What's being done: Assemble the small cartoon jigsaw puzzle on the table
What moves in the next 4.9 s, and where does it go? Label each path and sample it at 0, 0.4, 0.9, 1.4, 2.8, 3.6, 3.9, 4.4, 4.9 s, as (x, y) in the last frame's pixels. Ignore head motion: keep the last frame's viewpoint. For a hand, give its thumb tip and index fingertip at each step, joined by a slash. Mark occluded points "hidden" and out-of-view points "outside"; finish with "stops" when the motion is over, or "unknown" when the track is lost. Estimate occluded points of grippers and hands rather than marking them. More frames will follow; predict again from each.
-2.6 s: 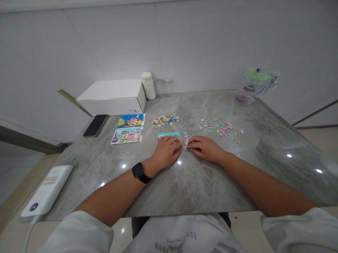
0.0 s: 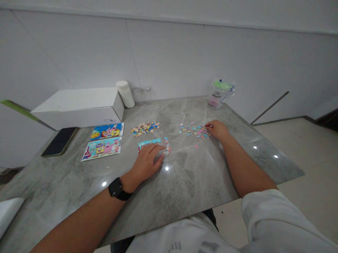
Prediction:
small pale multicolored jigsaw piece: hidden hidden (207, 130) (192, 127) (149, 140) (152, 145) (154, 147) (157, 153) (162, 154)
left hand: (162, 156)/(165, 149) (163, 156)/(165, 150) (162, 156)/(165, 150) (145, 139)/(147, 135) (147, 141)/(147, 145) (152, 148)/(151, 141) (153, 151)/(153, 146) (157, 155)/(158, 153) (161, 157)/(161, 156)
right hand: (208, 127)/(206, 127) (210, 128)/(207, 127) (209, 131)/(207, 130) (193, 128)/(192, 127) (150, 141)/(149, 138) (153, 146)/(154, 140) (154, 148)/(153, 143) (168, 144)/(169, 142) (171, 151)/(172, 149)

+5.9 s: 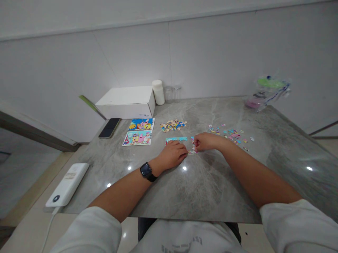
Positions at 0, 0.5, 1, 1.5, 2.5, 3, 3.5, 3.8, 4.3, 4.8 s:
right hand: (197, 151)/(197, 148) (196, 150)/(197, 148) (199, 138)/(202, 140) (228, 115)/(231, 118) (236, 130)/(236, 131) (231, 131)/(234, 132) (241, 128)/(239, 129) (241, 132)/(242, 133) (235, 130)/(234, 131) (237, 134)/(236, 133)

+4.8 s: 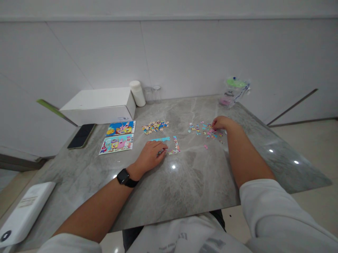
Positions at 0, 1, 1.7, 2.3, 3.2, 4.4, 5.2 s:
small light blue jigsaw piece: hidden hidden (214, 132) (207, 123) (163, 124) (172, 136) (171, 138)
left hand: (166, 151)/(167, 150) (165, 151)/(167, 150) (165, 151)/(168, 150) (157, 138)/(159, 137) (165, 128)/(163, 130) (166, 141)/(168, 139) (168, 144)/(170, 142)
right hand: (214, 129)/(213, 129) (210, 134)/(212, 133) (218, 137)/(214, 136) (207, 126)/(208, 125) (164, 129)/(162, 123) (174, 136)/(171, 136) (172, 137)/(171, 138)

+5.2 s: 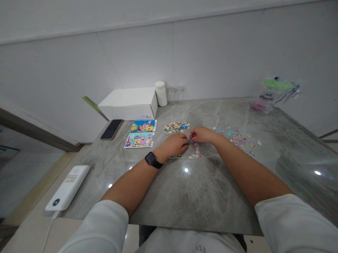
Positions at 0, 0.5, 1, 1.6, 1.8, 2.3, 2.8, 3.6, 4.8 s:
left hand: (188, 146)/(190, 145) (189, 147)/(190, 145) (191, 148)/(192, 144) (181, 136)/(187, 135) (173, 134)/(175, 133) (172, 141)/(172, 141) (171, 138)/(172, 139) (169, 142)/(169, 142) (210, 160)/(198, 162)
right hand: (193, 140)/(191, 141) (196, 138)/(195, 139) (196, 140)/(195, 141) (196, 140)/(195, 141) (195, 141)/(195, 141) (193, 140)/(194, 140) (194, 138)/(195, 139) (194, 138)/(195, 139) (249, 109)/(247, 110)

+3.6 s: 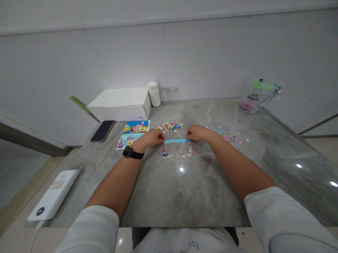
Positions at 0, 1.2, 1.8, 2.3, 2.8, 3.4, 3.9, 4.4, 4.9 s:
left hand: (163, 142)/(163, 142) (201, 158)/(191, 161) (207, 176)/(203, 175) stops
right hand: (188, 137)/(188, 139) (237, 109)/(235, 110) (253, 135)/(251, 134) (247, 142)/(245, 141) (249, 139)/(244, 137) (242, 143)/(240, 143) (241, 138)/(237, 136) (235, 139)/(229, 137) (229, 141)/(224, 142)

